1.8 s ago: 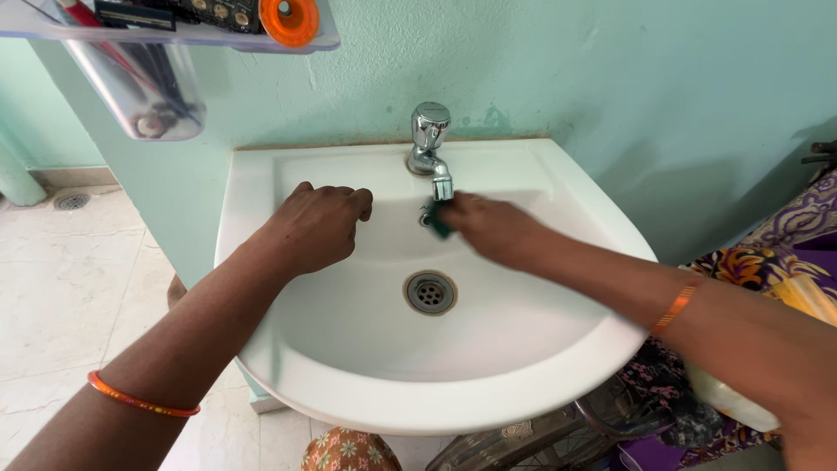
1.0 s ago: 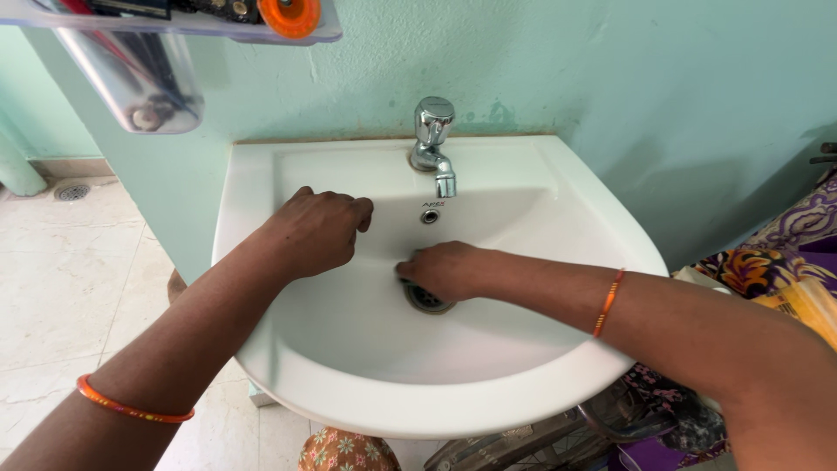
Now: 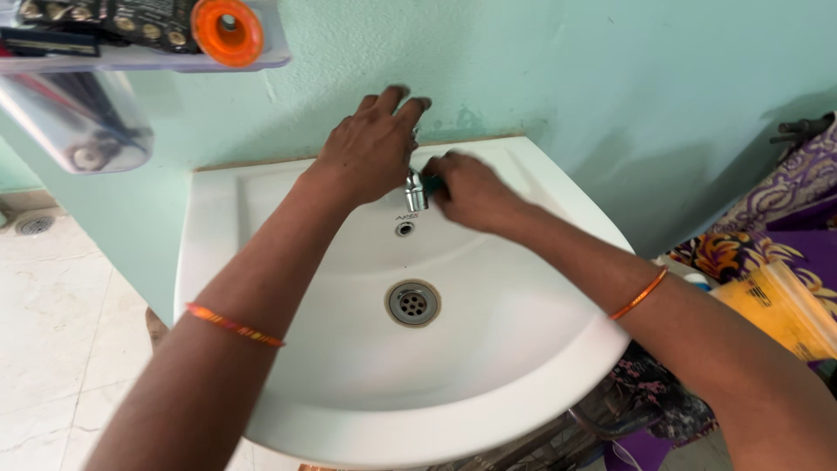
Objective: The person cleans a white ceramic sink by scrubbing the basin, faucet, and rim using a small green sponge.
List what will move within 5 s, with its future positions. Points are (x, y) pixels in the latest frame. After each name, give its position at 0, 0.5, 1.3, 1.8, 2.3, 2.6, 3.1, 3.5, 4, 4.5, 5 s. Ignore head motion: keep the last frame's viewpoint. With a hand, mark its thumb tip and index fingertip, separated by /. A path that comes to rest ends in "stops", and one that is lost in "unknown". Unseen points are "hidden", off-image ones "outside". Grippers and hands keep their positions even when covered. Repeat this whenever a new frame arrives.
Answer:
small green sponge: (433, 187) (418, 273) (458, 174) (467, 159) (465, 193) (436, 215) (470, 285) (477, 265) (487, 238) (504, 182) (468, 157)
left hand: (406, 148)/(419, 103) (439, 152)/(386, 128) (415, 222)/(406, 225) (425, 155)/(384, 134) (387, 171)/(406, 133) (388, 170)/(392, 148) (423, 292)/(419, 267) (580, 295)/(615, 244) (559, 352)/(589, 280) (478, 165)/(479, 113) (375, 179)/(362, 165)
right hand: (441, 194)/(436, 181) (419, 249)/(410, 248) (465, 167)/(466, 152) (465, 183)/(463, 172) (486, 205)/(469, 175) (444, 224)/(443, 196) (469, 273)/(468, 270) (480, 261)/(479, 260) (426, 263)/(425, 261) (522, 175)/(524, 173) (488, 179)/(478, 159)

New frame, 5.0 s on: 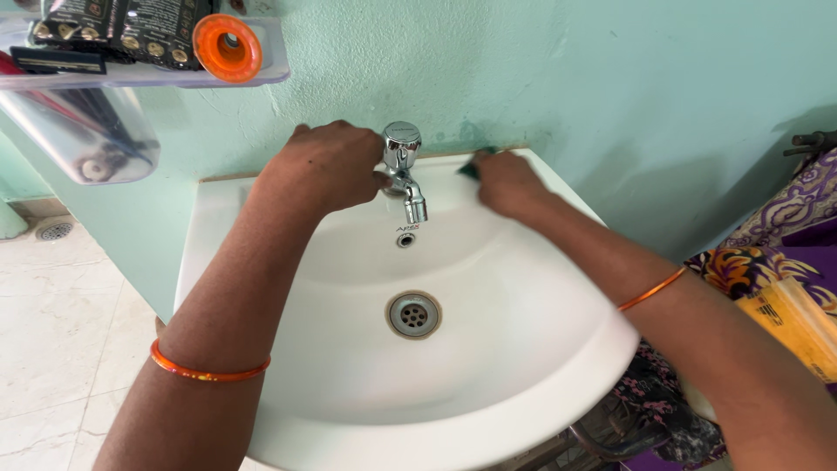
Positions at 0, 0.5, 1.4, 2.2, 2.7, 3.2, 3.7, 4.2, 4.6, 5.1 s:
small green sponge: (473, 166) (398, 222) (235, 200) (355, 261) (322, 292) (487, 268) (433, 230) (375, 266) (467, 205) (434, 256)
left hand: (378, 189)/(366, 176) (374, 231)/(395, 217) (300, 209)/(294, 208) (350, 226)/(352, 216) (344, 196)/(346, 194) (379, 263)/(377, 258) (368, 243)/(372, 246) (374, 254)/(374, 255) (367, 248)/(372, 251) (366, 249)/(371, 252)
right hand: (494, 189)/(483, 168) (426, 199)/(422, 189) (445, 198)/(444, 196) (402, 282)/(352, 254) (345, 296)/(330, 285) (499, 260)/(503, 258) (445, 246)/(453, 238) (399, 279)/(396, 277) (488, 232)/(477, 221) (504, 254)/(496, 246)

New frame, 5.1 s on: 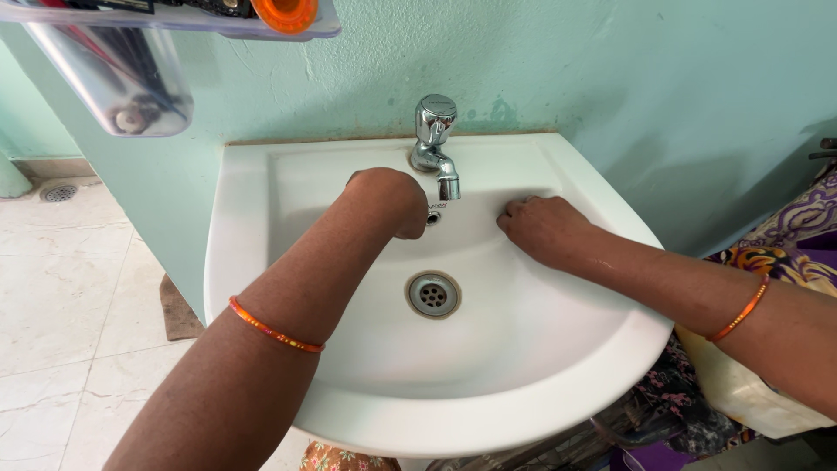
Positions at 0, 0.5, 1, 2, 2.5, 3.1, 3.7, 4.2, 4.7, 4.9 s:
small green sponge: (454, 234) (420, 279) (349, 364) (529, 304) (530, 267) (532, 222) (605, 220) (528, 142) (461, 194) (453, 193)
left hand: (389, 222)/(392, 226) (392, 223)/(392, 222) (385, 206)/(386, 206) (407, 229)/(409, 231) (409, 232)/(412, 233) (414, 230)/(420, 229) (410, 223)/(416, 220) (389, 210)/(385, 219) (418, 221)/(388, 219) (443, 218)/(401, 207)
right hand: (525, 235)/(517, 227) (432, 265)/(435, 265) (357, 370)/(332, 358) (514, 312)/(514, 295) (439, 295)/(428, 296) (547, 239)/(533, 232) (625, 222)/(623, 212) (549, 156)/(544, 159) (452, 175)/(458, 176) (468, 172)/(449, 181)

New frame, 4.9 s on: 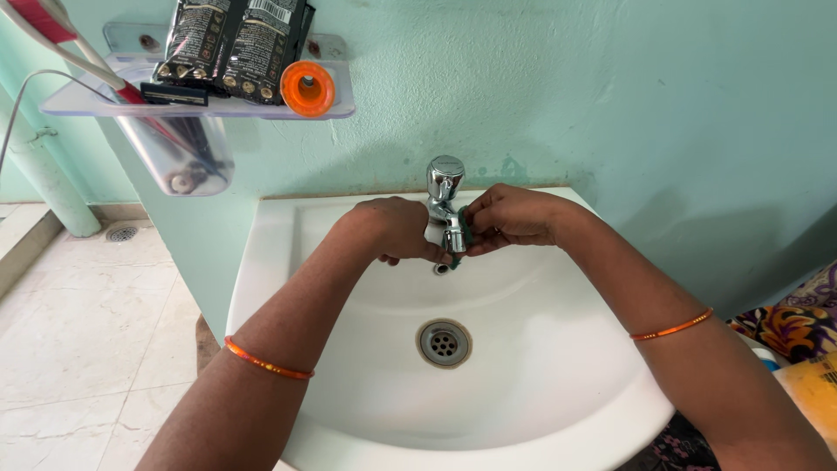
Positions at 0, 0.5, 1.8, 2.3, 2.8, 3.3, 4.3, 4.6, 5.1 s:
small green sponge: (459, 245) (396, 218) (410, 257) (485, 226) (485, 216) (473, 250) (386, 306) (370, 292) (433, 268)
left hand: (447, 268)/(410, 257) (372, 215)/(370, 196) (417, 234)/(400, 233) (428, 235)/(409, 234) (426, 244)/(410, 238) (426, 252)/(411, 238) (391, 281)/(389, 286) (377, 291)/(372, 286) (422, 327)/(427, 312)
right hand: (472, 226)/(456, 234) (478, 217)/(465, 227) (463, 248)/(472, 237) (491, 218)/(508, 207) (494, 217)/(490, 204) (471, 237)/(488, 235) (411, 327)/(396, 292) (403, 347)/(392, 288) (456, 365)/(449, 347)

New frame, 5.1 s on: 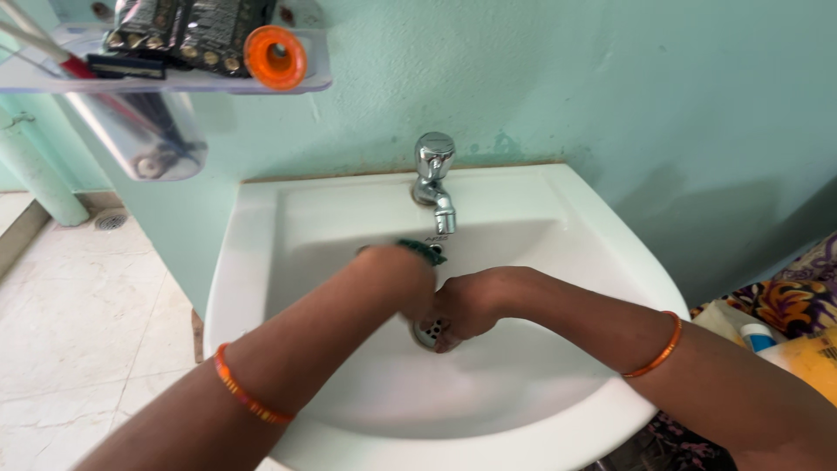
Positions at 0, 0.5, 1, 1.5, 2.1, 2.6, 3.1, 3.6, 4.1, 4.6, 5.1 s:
small green sponge: (418, 251) (383, 289) (344, 330) (379, 391) (487, 370) (522, 312) (427, 316) (433, 297) (425, 298) (477, 173) (506, 201)
left hand: (408, 313)/(413, 297) (344, 320)/(345, 311) (413, 262)/(392, 251) (422, 258)/(406, 248) (419, 254)/(404, 244) (446, 178)/(404, 125) (441, 181)/(424, 144) (447, 173)/(444, 137) (453, 171)/(424, 151) (428, 179)/(437, 150) (418, 170)/(443, 143)
right hand: (443, 351)/(437, 332) (441, 331)/(427, 310) (364, 346)/(338, 312) (379, 401)/(365, 383) (473, 376)/(468, 358) (544, 318)/(525, 304) (428, 303)/(423, 304) (433, 295)/(415, 293) (425, 295)/(410, 292) (489, 186)/(474, 175) (505, 194)/(504, 172)

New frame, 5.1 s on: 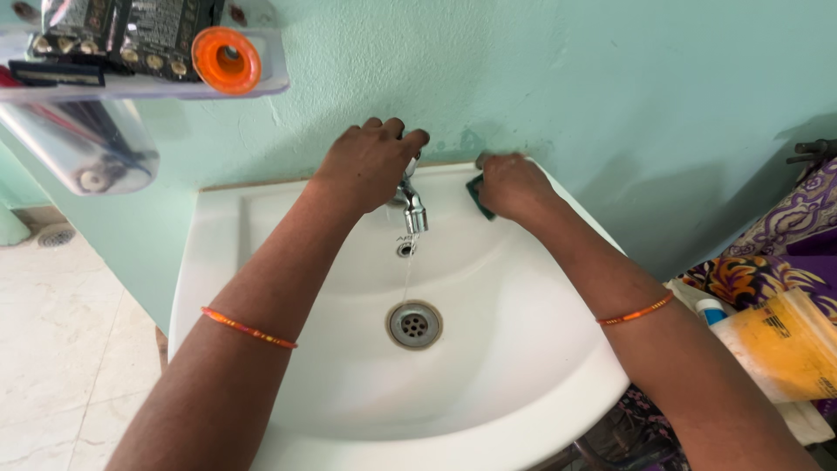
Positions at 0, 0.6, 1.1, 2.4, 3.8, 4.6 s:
small green sponge: (481, 196) (424, 239) (354, 198) (381, 247) (446, 227) (310, 284)
left hand: (391, 168)/(416, 139) (378, 249)/(395, 230) (317, 232)/(332, 213) (390, 215)/(386, 223) (383, 265)/(404, 242) (320, 218)/(329, 230)
right hand: (480, 189)/(478, 167) (427, 210)/(432, 194) (451, 196)/(438, 189) (403, 237)/(420, 212) (450, 216)/(462, 210) (323, 294)/(313, 275)

